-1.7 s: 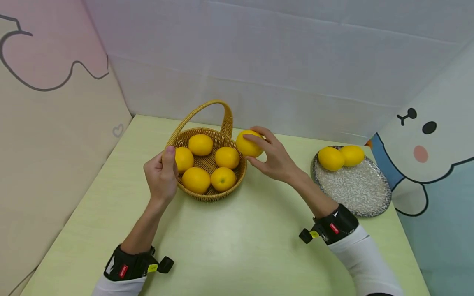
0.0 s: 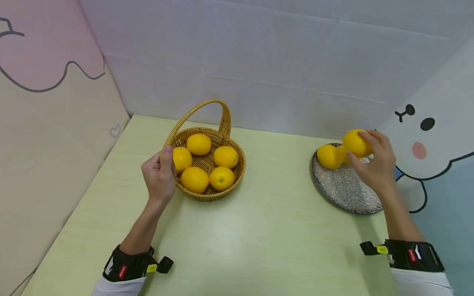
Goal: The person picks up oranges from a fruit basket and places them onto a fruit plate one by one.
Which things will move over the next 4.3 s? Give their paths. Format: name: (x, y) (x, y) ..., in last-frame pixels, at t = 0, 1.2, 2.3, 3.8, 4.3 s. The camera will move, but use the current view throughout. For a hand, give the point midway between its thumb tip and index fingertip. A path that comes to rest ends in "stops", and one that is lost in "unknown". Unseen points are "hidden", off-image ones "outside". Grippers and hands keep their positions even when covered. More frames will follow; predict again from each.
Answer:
yellow-orange citrus fruit: (357, 143) (378, 158) (371, 164) stops
right hand: (353, 143) (375, 155) (368, 161) (371, 150) (355, 147)

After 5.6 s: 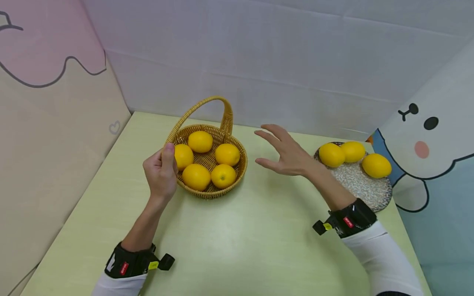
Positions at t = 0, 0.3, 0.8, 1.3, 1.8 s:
right hand: (256, 147) (236, 151) (223, 154) stops

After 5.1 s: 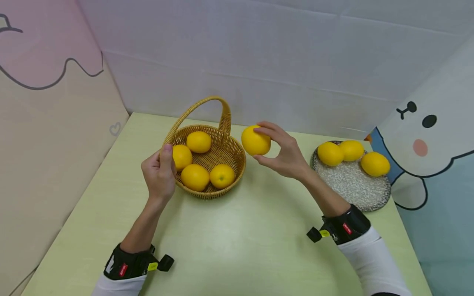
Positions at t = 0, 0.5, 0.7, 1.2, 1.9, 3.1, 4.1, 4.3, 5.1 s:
yellow-orange citrus fruit: (256, 141) (289, 144) (303, 147) (327, 152) (362, 165) (391, 182) (383, 186) stops
right hand: (255, 145) (288, 148) (301, 151) (326, 155) (359, 167) (389, 179) (383, 183) stops

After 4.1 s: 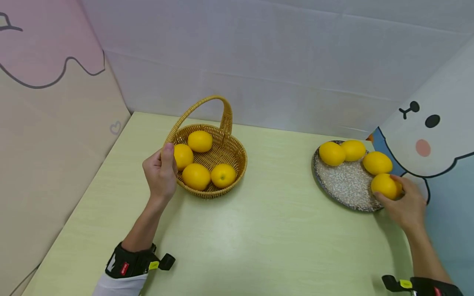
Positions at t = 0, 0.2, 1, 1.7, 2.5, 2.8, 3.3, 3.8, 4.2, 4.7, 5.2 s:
right hand: (385, 183) (383, 183) (382, 182) (384, 177) (378, 170) (369, 166) (335, 158) (303, 150) (273, 148) (242, 153) (216, 158)

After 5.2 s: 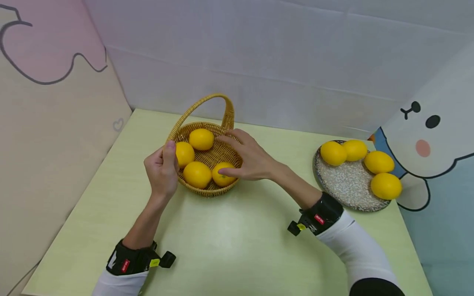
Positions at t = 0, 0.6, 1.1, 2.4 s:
right hand: (218, 156) (213, 173) (214, 176) unknown

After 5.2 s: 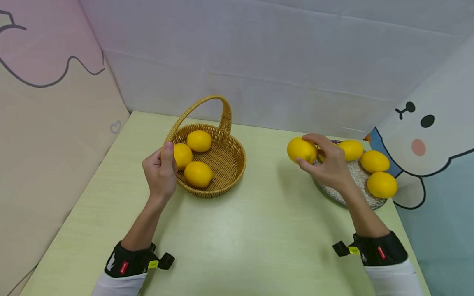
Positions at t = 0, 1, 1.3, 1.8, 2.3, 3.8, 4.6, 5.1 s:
yellow-orange citrus fruit: (301, 151) (347, 161) (356, 162) (363, 163) (361, 166) (351, 169) stops
right hand: (301, 151) (346, 159) (355, 160) (361, 162) (356, 164) (347, 170) (346, 167) (348, 162)

